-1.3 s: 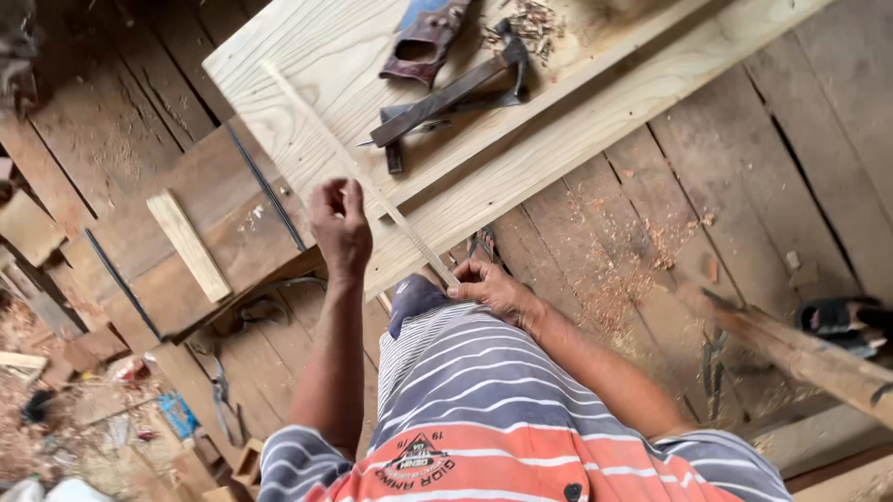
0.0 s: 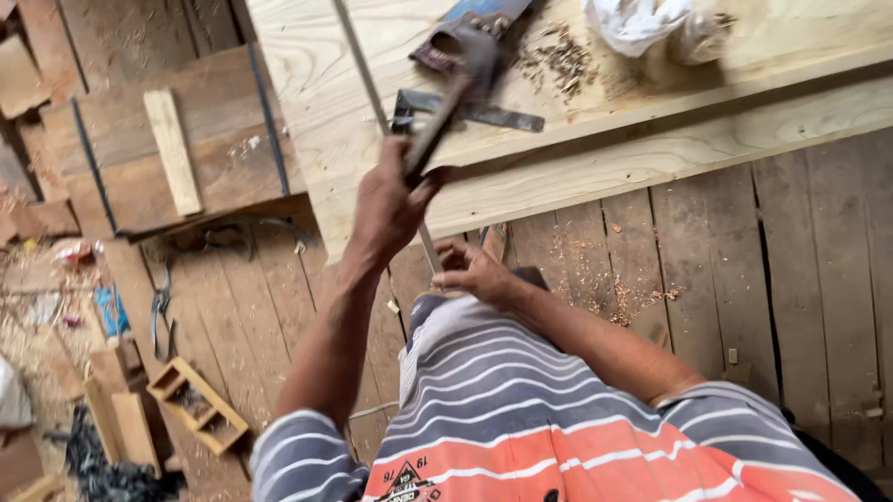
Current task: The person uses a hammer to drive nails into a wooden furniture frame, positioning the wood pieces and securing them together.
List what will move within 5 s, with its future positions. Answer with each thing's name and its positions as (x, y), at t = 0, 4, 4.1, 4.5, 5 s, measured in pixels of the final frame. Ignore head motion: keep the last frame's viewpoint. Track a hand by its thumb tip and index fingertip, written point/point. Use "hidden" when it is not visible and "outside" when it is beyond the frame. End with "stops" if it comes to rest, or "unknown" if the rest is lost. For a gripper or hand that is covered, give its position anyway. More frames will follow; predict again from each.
claw hammer: (444, 114) (296, 260) (299, 263) (295, 264) (280, 277)
thin wooden trim strip: (378, 112) (293, 163) (288, 168) (262, 155) (262, 144)
left hand: (453, 172)/(420, 154) (320, 269)/(314, 263) (324, 270)/(318, 264) (319, 267)/(311, 265) (292, 283)/(304, 279)
right hand: (429, 287)/(427, 254) (282, 127)/(283, 121) (273, 130)/(276, 129) (288, 203)/(288, 205) (285, 196)/(290, 194)

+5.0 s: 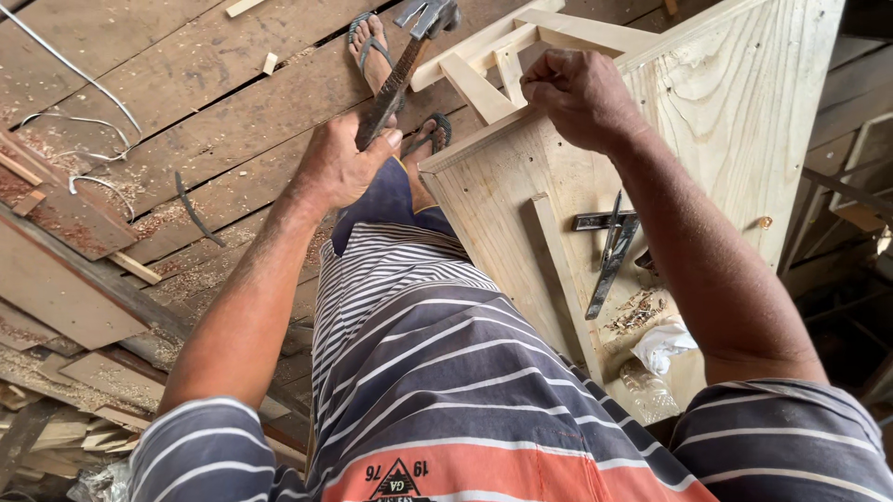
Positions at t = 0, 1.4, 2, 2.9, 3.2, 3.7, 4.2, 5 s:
claw hammer: (391, 95) (450, 83) (455, 42) (461, 60) (441, 17) (456, 71) (465, 102) (431, 129)
thin wooden trim strip: (625, 61) (641, 47) (642, 48) (638, 45) (637, 47) (639, 46) (649, 39) (595, 80)
left hand: (399, 139)/(399, 135) (443, 106)/(433, 108) (462, 47)/(467, 43) (464, 68)/(471, 67) (448, 24)/(453, 26) (456, 95)/(454, 87) (467, 157)/(466, 101) (438, 172)/(429, 132)
right hand: (532, 90)/(536, 97) (548, 85)/(542, 86) (551, 89)/(546, 95) (549, 88)/(543, 95) (552, 90)/(544, 95) (554, 82)/(547, 89) (561, 100)/(560, 86) (562, 105)/(562, 92)

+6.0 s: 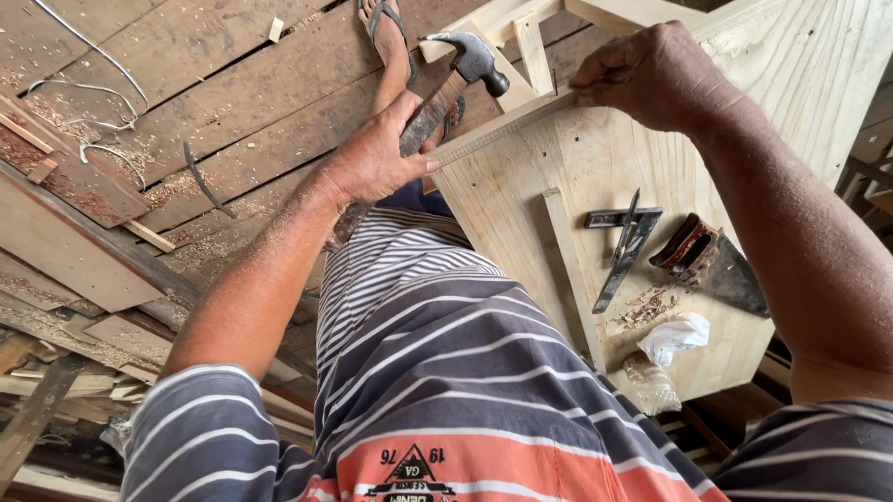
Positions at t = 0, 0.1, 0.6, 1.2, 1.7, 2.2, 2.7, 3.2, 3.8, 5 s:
claw hammer: (424, 123) (427, 130) (435, 80) (461, 62) outside (465, 65) (482, 76) outside (456, 21) outside
thin wooden trim strip: (628, 67) (629, 71) (688, 26) (685, 24) (699, 17) (700, 17) (696, 32) (713, 28) (716, 29) (723, 46)
left hand: (431, 166)/(425, 141) (430, 165)/(428, 137) (445, 90)/(444, 96) (466, 76)/(465, 75) outside (468, 83)/(460, 49) (468, 34)/(463, 50) (463, 17)/(466, 21) (446, 18)/(436, 40) outside
right hand: (576, 101)/(577, 83) (575, 102)/(575, 85) (576, 98)/(576, 88) (572, 99)/(567, 89) (573, 93)/(572, 88) (564, 96)/(573, 93) (572, 97)/(580, 105) (584, 91)/(589, 99) (598, 97)/(585, 99) (589, 94)/(600, 91)

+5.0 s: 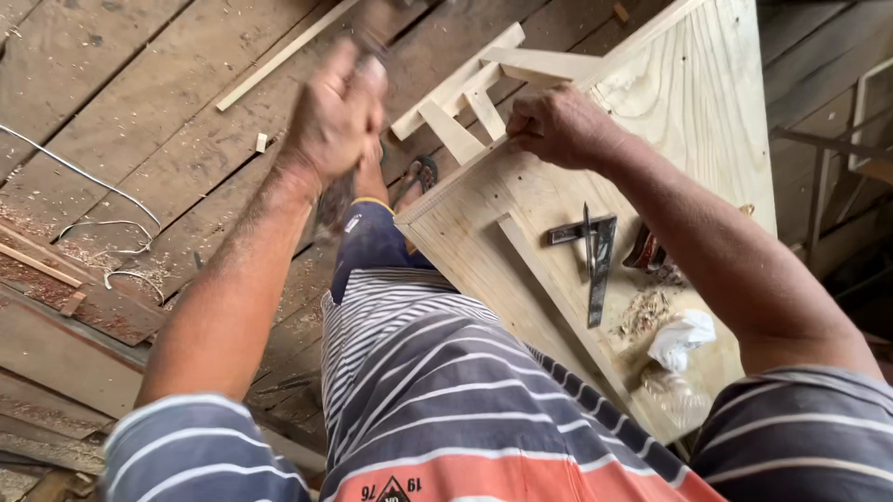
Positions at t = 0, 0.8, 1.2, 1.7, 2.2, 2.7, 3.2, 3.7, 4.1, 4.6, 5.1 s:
claw hammer: (360, 70) (265, 189) (347, 230) (334, 228) (354, 321) (421, 311) (370, 278) (373, 207) (374, 295) (401, 304) (327, 323)
thin wooden trim strip: (589, 81) (530, 155) (530, 155) (498, 151) (508, 132) (530, 125) (537, 121) (547, 112) (539, 113) (545, 103) (552, 111)
left hand: (399, 91)/(410, 71) (305, 184)/(296, 172) (355, 226)/(353, 226) (345, 225)/(354, 218) (356, 297)/(363, 293) (402, 279)/(390, 260) (369, 264)/(379, 263) (361, 223)/(367, 219) (372, 266)/(378, 254) (403, 273)/(400, 280) (338, 297)/(336, 302)
right hand: (506, 138)/(514, 134) (536, 187)/(527, 167) (498, 268)/(498, 253) (434, 182)/(445, 176) (425, 192)/(444, 176) (453, 174)/(467, 175) (458, 186)/(465, 163) (443, 230)/(461, 163) (440, 234)/(454, 168) (439, 223)/(456, 159) (558, 253)/(591, 230)

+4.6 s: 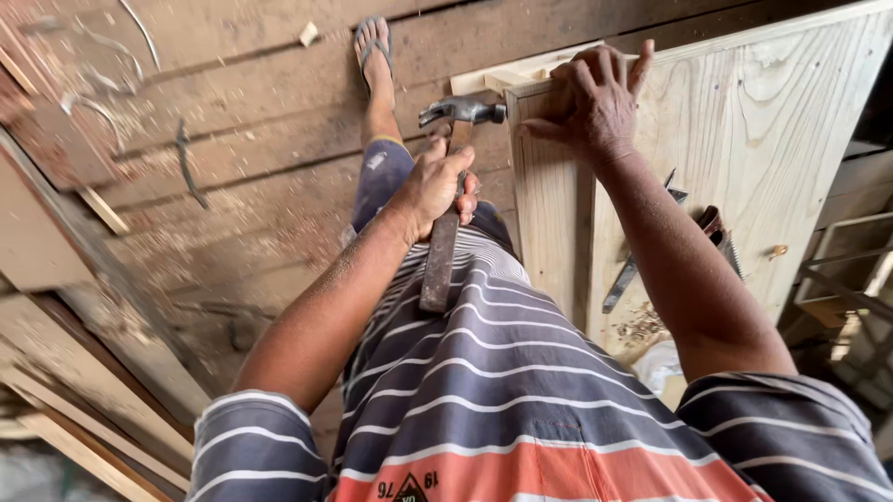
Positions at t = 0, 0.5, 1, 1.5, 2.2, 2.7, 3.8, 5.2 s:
claw hammer: (451, 188) (369, 171) (411, 150) (405, 148) (393, 128) (396, 121) (451, 25) outside
thin wooden trim strip: (670, 54) (672, 65) (672, 65) (672, 65) (672, 65) (672, 65) (694, 56) (693, 56)
small nail: hidden hidden hidden hidden (677, 312) (699, 308) (560, 60) hidden
left hand: (470, 154)/(462, 162) (394, 147)/(387, 154) (433, 121)/(435, 128) (419, 126)/(414, 129) (412, 108)/(404, 108) (410, 106)/(405, 111) (463, 21)/(479, 6) outside
right hand: (517, 130)/(563, 72) (640, 189)/(692, 167) (677, 378)/(681, 377) (681, 304)/(675, 310) (673, 317)/(679, 317) (690, 315)/(701, 311) (559, 60)/(557, 72) (556, 70)/(556, 81)

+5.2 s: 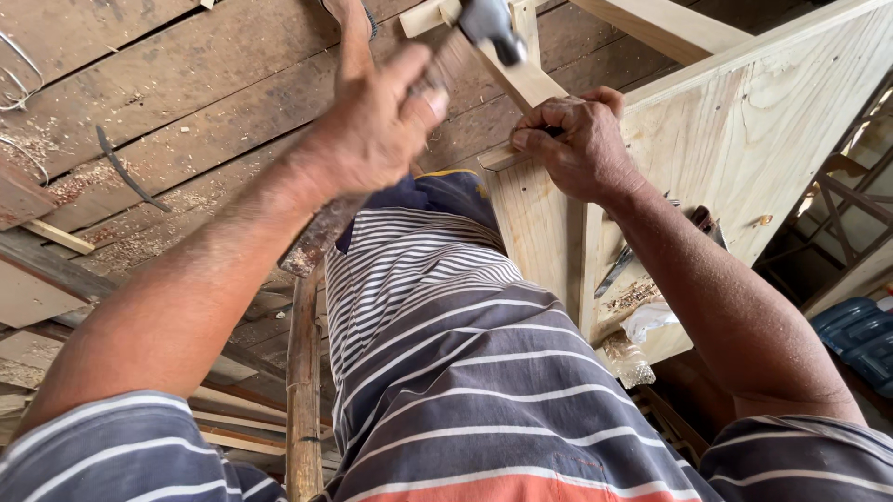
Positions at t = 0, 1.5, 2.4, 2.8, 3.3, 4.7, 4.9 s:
claw hammer: (416, 95) (429, 126) (378, 49) (434, 131) (374, 55) (382, 79) (434, 114)
thin wooden trim strip: (677, 79) (681, 75) (685, 74) (691, 69) (686, 73) (683, 73) (690, 65)
left hand: (437, 88)/(450, 81) (447, 134)/(427, 133) (433, 46)/(432, 70) (431, 103)/(418, 111) (432, 16)/(421, 45) (438, 98)/(435, 113) (449, 143)/(430, 151)
right hand: (517, 135)/(518, 146) (542, 149)/(538, 132) (539, 151)/(537, 131) (541, 154)/(538, 132) (539, 150)/(537, 130) (534, 151)/(534, 127) (532, 153)/(529, 127)

